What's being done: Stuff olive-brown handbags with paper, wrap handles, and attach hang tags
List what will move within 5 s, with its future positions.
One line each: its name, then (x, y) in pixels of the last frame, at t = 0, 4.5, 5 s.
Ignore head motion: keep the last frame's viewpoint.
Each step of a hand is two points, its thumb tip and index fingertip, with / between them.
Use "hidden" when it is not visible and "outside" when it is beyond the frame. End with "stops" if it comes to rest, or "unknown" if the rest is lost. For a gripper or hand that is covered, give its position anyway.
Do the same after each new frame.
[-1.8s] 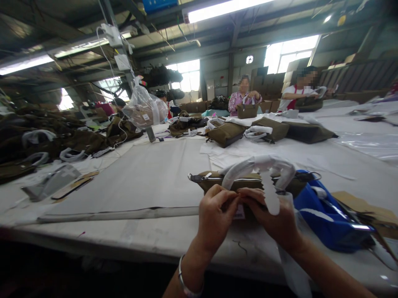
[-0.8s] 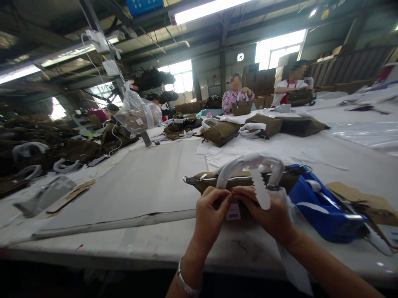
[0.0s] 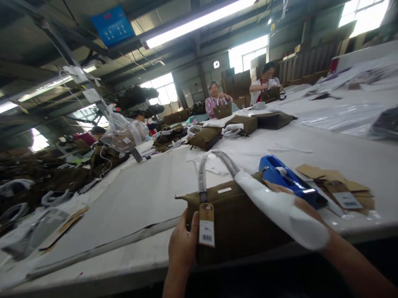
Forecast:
olive-brown handbag with wrapped handles: (236, 217) (302, 136) (302, 136)
olive-brown handbag with wrapped handles: (205, 137) (194, 131) (196, 134)
right hand: (265, 195)/(262, 180) (187, 141)/(189, 139) (192, 137)/(194, 137)

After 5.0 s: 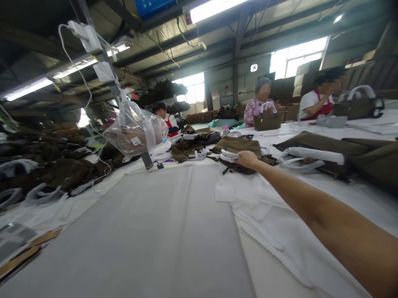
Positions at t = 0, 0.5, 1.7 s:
olive-brown handbag with wrapped handles: (239, 151) (346, 213) hidden
right hand: (232, 155)/(235, 155) (332, 73)/(324, 79) unknown

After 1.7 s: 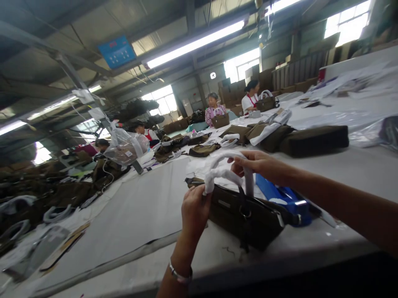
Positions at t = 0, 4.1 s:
olive-brown handbag with wrapped handles: (239, 214) (228, 238)
left hand: (208, 192)/(209, 187) (215, 243)/(213, 233)
right hand: (231, 159)/(230, 166) (224, 227)/(218, 229)

